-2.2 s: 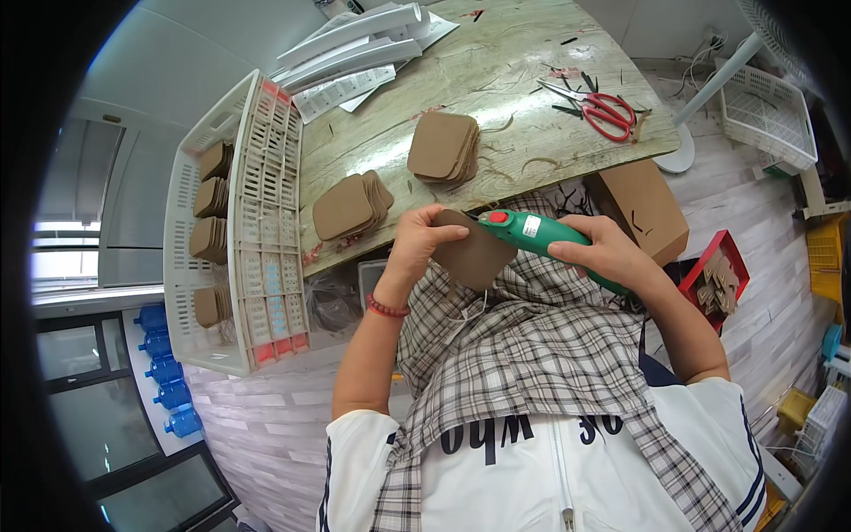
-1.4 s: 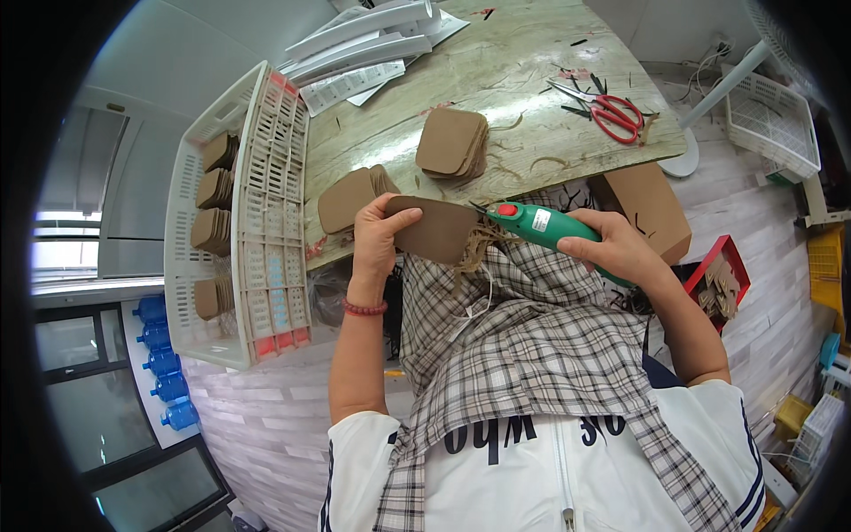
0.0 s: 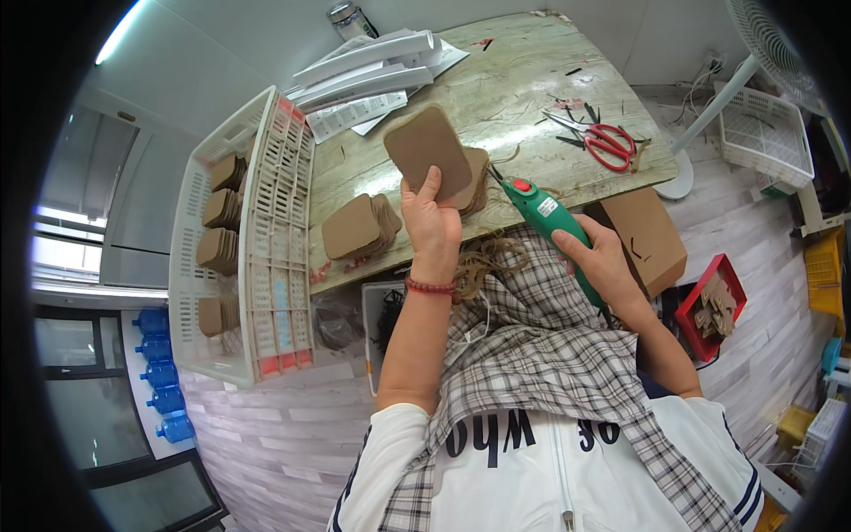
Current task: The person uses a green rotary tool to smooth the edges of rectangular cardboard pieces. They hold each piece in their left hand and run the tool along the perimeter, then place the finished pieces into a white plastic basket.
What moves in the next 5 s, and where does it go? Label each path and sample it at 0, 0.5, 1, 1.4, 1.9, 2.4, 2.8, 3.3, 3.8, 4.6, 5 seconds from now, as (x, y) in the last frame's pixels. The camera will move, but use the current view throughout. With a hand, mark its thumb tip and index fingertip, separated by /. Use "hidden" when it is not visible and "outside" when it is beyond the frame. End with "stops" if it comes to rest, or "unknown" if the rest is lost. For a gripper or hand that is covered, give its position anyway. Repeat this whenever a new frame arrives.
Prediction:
green electric cutting tool: (558, 222) (553, 217) (562, 195) (579, 204) (572, 240) (562, 250) (557, 264) (551, 270) (530, 263) (560, 238) (562, 235)
brown rounded cardboard piece: (427, 153) (439, 153) (477, 167) (475, 188) (475, 227) (469, 259) (441, 263) (460, 274) (470, 290) (351, 227) (351, 227)
left hand: (432, 167)/(420, 157) (445, 164)/(435, 151) (484, 182)/(468, 163) (477, 202)/(467, 180) (464, 239)/(467, 214) (455, 261)/(460, 240) (430, 246)/(426, 236) (453, 257)/(451, 247) (469, 271)/(472, 249) (458, 191)/(423, 173) (456, 185)/(432, 183)
right hand: (556, 237)/(553, 232) (551, 231)/(549, 228) (560, 209)/(557, 209) (581, 213)/(575, 214) (573, 254)/(571, 247) (565, 261)/(563, 260) (562, 273)/(560, 275) (555, 281)/(554, 279) (535, 272)/(532, 269) (562, 248)/(562, 251) (562, 244)/(560, 244)

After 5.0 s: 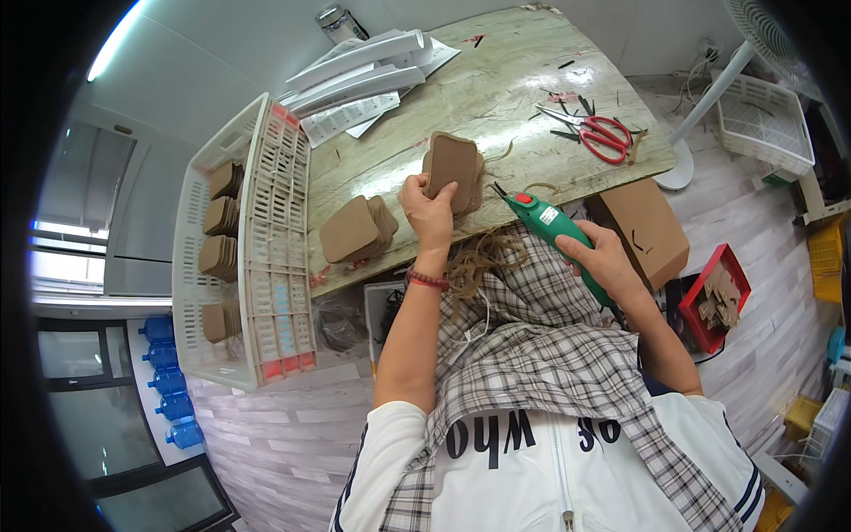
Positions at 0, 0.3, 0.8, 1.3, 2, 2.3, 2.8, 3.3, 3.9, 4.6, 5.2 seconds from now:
green electric cutting tool: (560, 230) (557, 222) (553, 220) (560, 200) (566, 238) (558, 241) (557, 254) (549, 268) (516, 257) (561, 230) (563, 227)
brown rounded cardboard piece: (452, 170) (424, 165) (433, 165) (469, 181) (460, 223) (473, 242) (450, 260) (453, 270) (464, 290) (347, 227) (347, 227)
brown rounded cardboard piece: hidden (444, 185) (444, 185) (444, 185) (444, 185) (444, 185) (444, 185) (444, 185) (444, 185) (444, 185) (440, 165)
left hand: (452, 183)/(429, 182) (433, 174)/(422, 164) (444, 167)/(437, 153) (481, 188)/(465, 172) (454, 232)/(452, 208) (467, 252)/(467, 225) (440, 256)/(437, 242) (444, 253)/(444, 244) (459, 269)/(461, 255) (415, 195)/(388, 179) (448, 180)/(431, 175)
right hand: (560, 240)/(559, 239) (556, 237)/(554, 232) (551, 235)/(549, 231) (560, 214)/(558, 215) (570, 252)/(567, 242) (558, 255)/(558, 245) (564, 265)/(562, 265) (553, 278)/(553, 277) (520, 267)/(519, 264) (563, 241)/(560, 242) (561, 240)/(560, 235)

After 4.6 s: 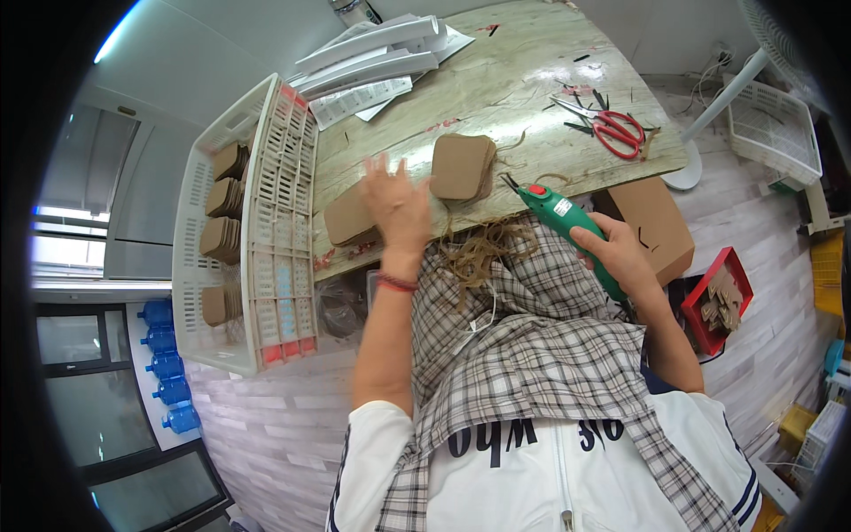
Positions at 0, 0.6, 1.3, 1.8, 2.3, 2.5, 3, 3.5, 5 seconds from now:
green electric cutting tool: (572, 222) (574, 219) (567, 210) (573, 184) (591, 213) (590, 225) (577, 229) (571, 248) (578, 226)
brown rounded cardboard piece: (460, 166) (455, 148) (460, 143) (497, 168) (484, 185) (487, 201) (491, 233) (456, 242) (348, 212)
left hand: (423, 181)/(395, 164) (457, 166)/(440, 162) (465, 154)/(452, 143) (504, 179)/(489, 162) (477, 199)/(470, 177) (476, 214)/(476, 187) (477, 240)/(480, 214) (445, 227)/(442, 217) (383, 181)/(359, 159)
right hand: (573, 233)/(570, 234) (572, 232)/(570, 227) (564, 223)/(562, 217) (575, 197)/(570, 198) (596, 224)/(590, 223) (594, 239)/(590, 235) (582, 243)/(578, 239) (578, 261)/(574, 259) (579, 235)/(578, 236)

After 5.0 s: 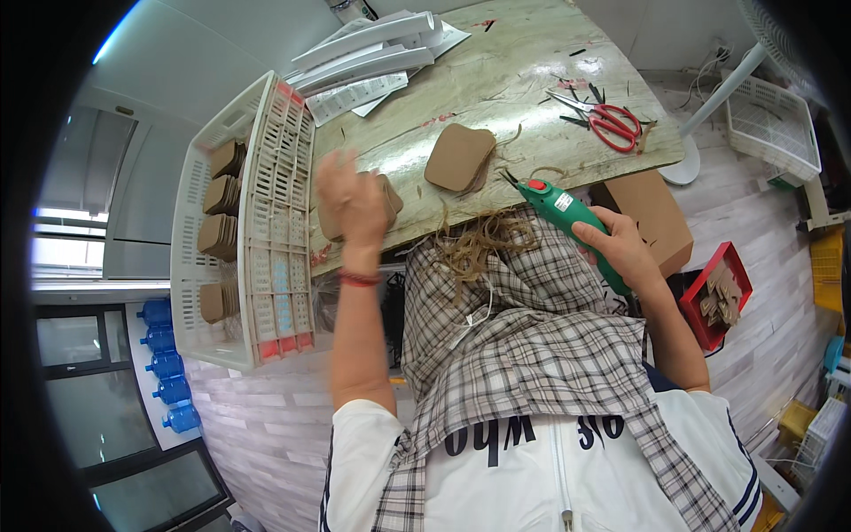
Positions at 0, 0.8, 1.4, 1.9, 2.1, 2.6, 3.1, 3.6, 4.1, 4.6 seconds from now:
green electric cutting tool: (574, 218) (568, 219) (567, 217) (547, 197) (541, 199) (539, 191) (557, 196) (554, 236) (545, 239) (543, 256)
brown rounded cardboard piece: (459, 157) (467, 159) (456, 161) (394, 141) (381, 146) (415, 162) (433, 191) (435, 229) (458, 253) (426, 268)
left hand: (380, 176)/(355, 154) (457, 173)/(440, 165) (455, 170)/(436, 169) (419, 147)/(405, 136) (416, 147)/(400, 135) (449, 162)/(433, 148) (456, 196)/(442, 176) (440, 236)/(440, 207) (454, 259)/(457, 231) (420, 252)/(415, 240)
right hand: (575, 227)/(574, 229) (570, 229)/(568, 225) (567, 227)/(566, 223) (546, 210)/(546, 208) (540, 211)/(539, 204) (541, 204)/(540, 200) (562, 206)/(559, 206) (557, 251)/(556, 238) (548, 253)/(550, 250) (548, 266)/(548, 266)

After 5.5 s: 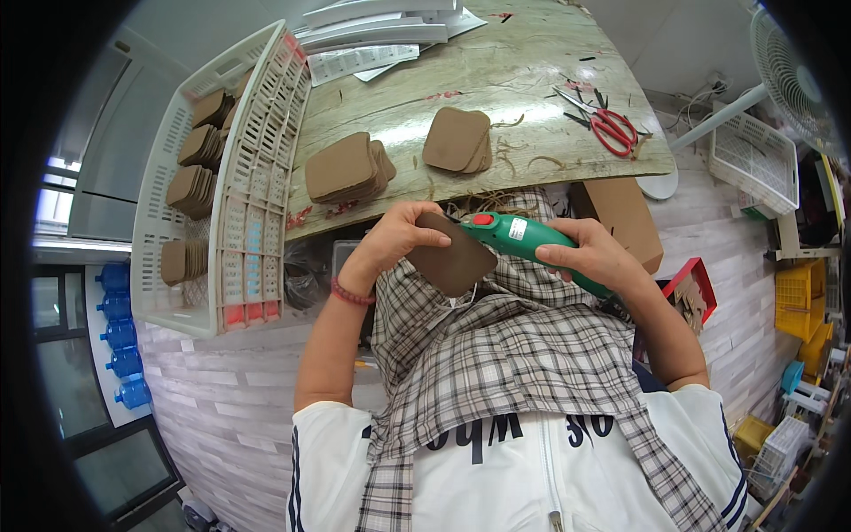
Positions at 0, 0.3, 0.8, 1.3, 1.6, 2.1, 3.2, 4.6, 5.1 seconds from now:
green electric cutting tool: (533, 241) (518, 240) (548, 214) (566, 210) (568, 199) (561, 179) (587, 194) (560, 235) (553, 234)
brown rounded cardboard piece: (451, 255) (449, 262) (338, 162) stops
brown rounded cardboard piece: (455, 138) (455, 138) (455, 138) (475, 130) (477, 103) (467, 75) (484, 152) (455, 218) (476, 237)
left hand: (448, 241)/(448, 229) (446, 251)/(457, 223) (323, 152)/(306, 136) (453, 153)/(427, 143) (450, 131)/(435, 127) (446, 104)/(437, 93) (462, 171)/(459, 150) (436, 203)/(438, 195) (463, 220)/(465, 209)
right hand: (538, 254)/(534, 248) (522, 251)/(520, 248) (553, 223)/(549, 226) (567, 221)/(563, 220) (567, 210)/(563, 205) (560, 193)/(555, 183) (590, 206)/(581, 201) (566, 245)/(560, 244) (558, 245)/(553, 243)

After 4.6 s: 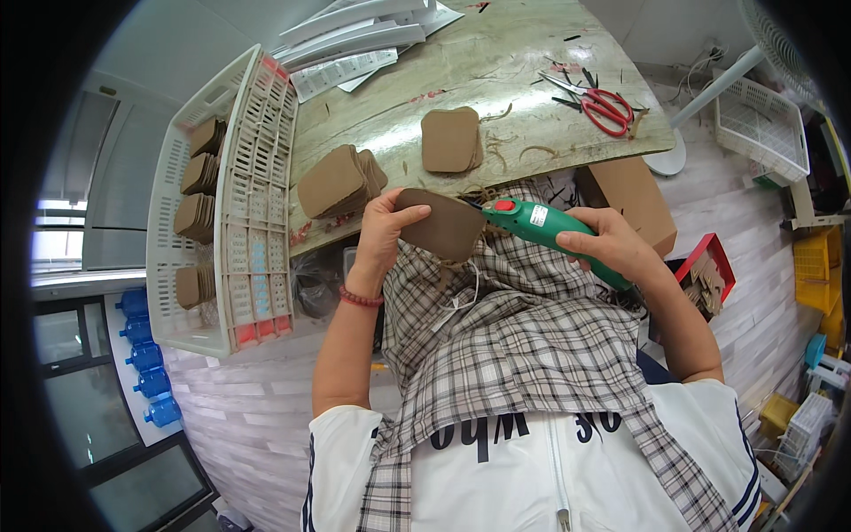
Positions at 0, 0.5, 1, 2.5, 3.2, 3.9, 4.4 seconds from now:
green electric cutting tool: (553, 229) (546, 228) (529, 213) (566, 192) (559, 180) (571, 165) (564, 175)
brown rounded cardboard piece: (440, 223) (466, 239) (451, 241) (323, 178) stops
brown rounded cardboard piece: (448, 140) (448, 140) (448, 140) (433, 114) (450, 108) (466, 132) (474, 131)
left hand: (426, 208)/(428, 199) (455, 221)/(457, 210) (437, 224)/(439, 210) (438, 128)/(424, 120) (455, 122)/(448, 111) (474, 147)/(456, 130) (483, 144)/(466, 129)
right hand: (559, 239)/(556, 237) (550, 240)/(548, 237) (533, 224)/(531, 218) (563, 206)/(561, 199) (556, 194)/(554, 186) (570, 177)/(565, 178) (559, 191)/(560, 180)

